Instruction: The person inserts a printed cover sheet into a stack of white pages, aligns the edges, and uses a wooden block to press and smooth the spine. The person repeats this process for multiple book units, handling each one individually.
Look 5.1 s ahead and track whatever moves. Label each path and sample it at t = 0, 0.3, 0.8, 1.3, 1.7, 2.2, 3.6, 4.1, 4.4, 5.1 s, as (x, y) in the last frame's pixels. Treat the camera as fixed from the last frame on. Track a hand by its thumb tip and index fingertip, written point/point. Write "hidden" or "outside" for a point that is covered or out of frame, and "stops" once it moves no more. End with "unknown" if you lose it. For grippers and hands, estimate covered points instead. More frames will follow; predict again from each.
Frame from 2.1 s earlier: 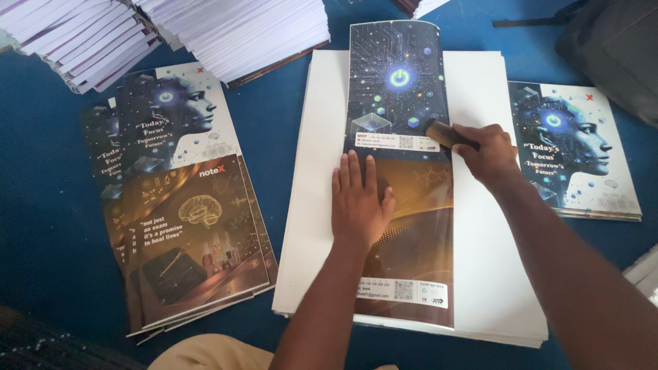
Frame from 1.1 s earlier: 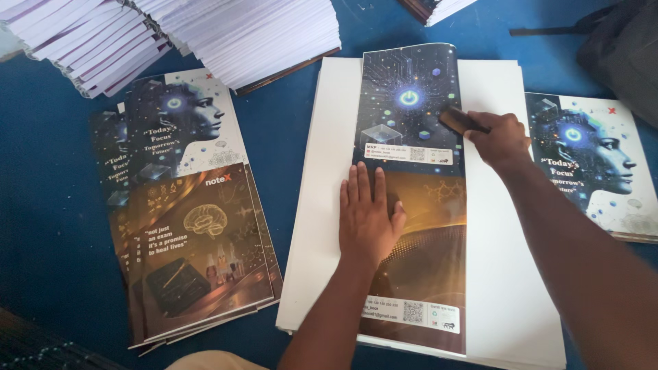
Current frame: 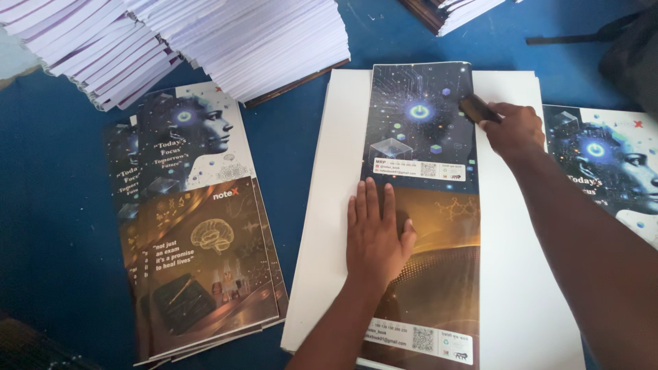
wooden block: (482, 112) (478, 105) (475, 94) (476, 85) (477, 79) (475, 85) (462, 123) (465, 135) (467, 146) (470, 167)
right hand: (481, 125)/(491, 106) (479, 118)/(489, 98) (477, 107)/(485, 88) (474, 96)/(486, 79) (474, 92)/(487, 77) (471, 95)/(483, 80) (468, 133)/(469, 112) (472, 144)/(471, 123) (472, 155)/(472, 132) (477, 177)/(476, 154)

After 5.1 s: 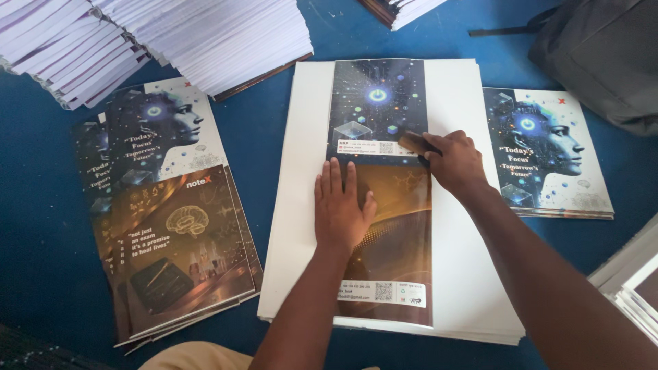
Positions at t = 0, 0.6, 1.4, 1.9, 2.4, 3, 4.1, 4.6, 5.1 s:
wooden block: (422, 146) (425, 165) (426, 194) (428, 213) (430, 233) (432, 252) (433, 289) (435, 310) (439, 338)
right hand: (428, 154)/(426, 135) (429, 169)/(426, 147) (432, 191)/(427, 169) (435, 207)/(427, 185) (437, 221)/(427, 198) (440, 235)/(428, 212) (443, 264)/(423, 241) (442, 282)/(419, 261) (447, 302)/(423, 288)

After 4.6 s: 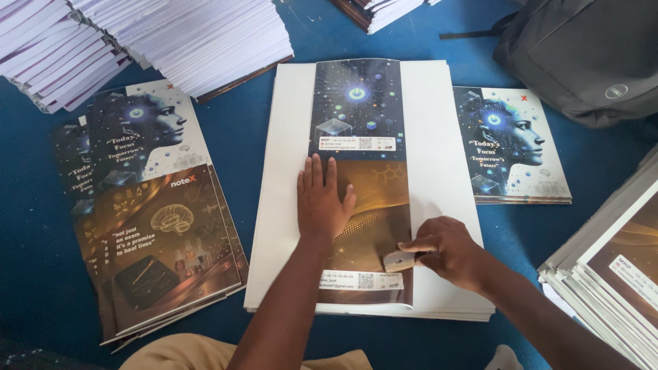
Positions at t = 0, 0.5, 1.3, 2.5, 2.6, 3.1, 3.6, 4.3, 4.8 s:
wooden block: (404, 260) (408, 283) (424, 302) (510, 210) (509, 211) (505, 219) (522, 216) stops
right hand: (416, 264)/(395, 246) (420, 282)/(398, 271) (434, 296)/(416, 303) (508, 206)/(510, 193) (508, 208)/(509, 194) (495, 213)/(509, 201) (445, 205)/(455, 189) (395, 223)/(415, 199) (396, 217)/(403, 201)

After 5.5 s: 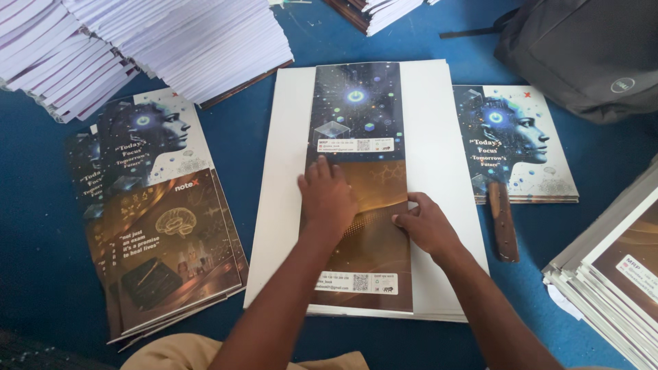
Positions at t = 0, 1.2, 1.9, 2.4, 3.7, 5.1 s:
folded printed cover sheet: (357, 176) (344, 176) (347, 193) (339, 189) (224, 227) (159, 191)
left hand: (350, 189)/(333, 165) (390, 163)/(373, 166) (355, 125)/(352, 148) (304, 158)/(318, 174) (170, 240)/(166, 231) (107, 205)/(86, 190)
right hand: (395, 217)/(402, 200) (408, 199)/(396, 198) (402, 205)/(399, 203) (402, 207)/(396, 204) (398, 208)/(397, 205) (397, 204)/(397, 202)

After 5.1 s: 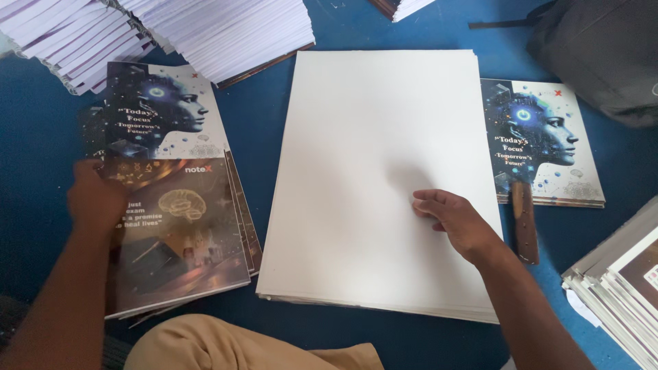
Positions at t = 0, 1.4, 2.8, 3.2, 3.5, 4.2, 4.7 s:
folded printed cover sheet: (170, 173) (185, 171) stops
large white sheet: (383, 172) (383, 172) (383, 172) (383, 172) (394, 166) (397, 163) (399, 163)
left hand: (117, 185)/(96, 169) (241, 178)/(233, 165) (310, 201)/(299, 181) (310, 201)/(298, 179) (311, 201)/(299, 179) (311, 202)/(299, 180) (296, 190)/(273, 170)
right hand: (418, 201)/(415, 198) (420, 202)/(417, 199) (450, 202)/(459, 193) (461, 201)/(497, 180) (459, 203)/(502, 193) (488, 192)/(508, 185) (497, 185)/(506, 176)

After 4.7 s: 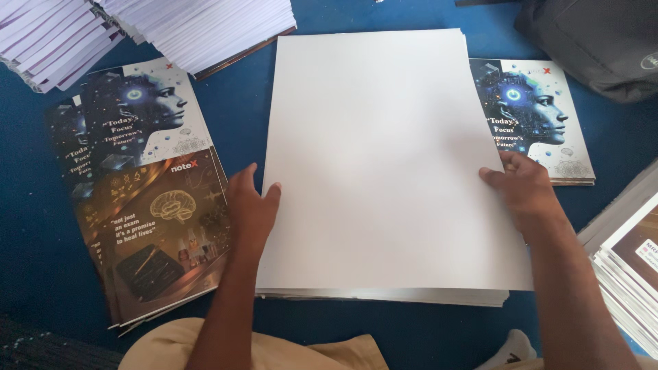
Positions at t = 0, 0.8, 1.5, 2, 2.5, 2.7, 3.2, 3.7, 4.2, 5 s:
large white sheet: (380, 152) (382, 154) (387, 154) (392, 153) (395, 153) (386, 155) (384, 157) (379, 155) (386, 153) (391, 167)
left hand: (277, 185)/(252, 165) (271, 188)/(265, 179) (278, 189)/(271, 177) (284, 193)/(276, 180) (285, 195)/(279, 186) (277, 192)/(271, 178) (274, 190)/(268, 171) (276, 177)/(268, 167) (286, 183)/(279, 177) (312, 211)/(304, 198)
right hand: (481, 169)/(489, 160) (491, 173)/(497, 162) (491, 175)/(501, 159) (501, 170)/(514, 154) (506, 175)/(522, 155) (490, 177)/(504, 161) (483, 176)/(498, 155) (483, 178)/(499, 153) (486, 169)/(511, 134) (411, 197)/(420, 161)

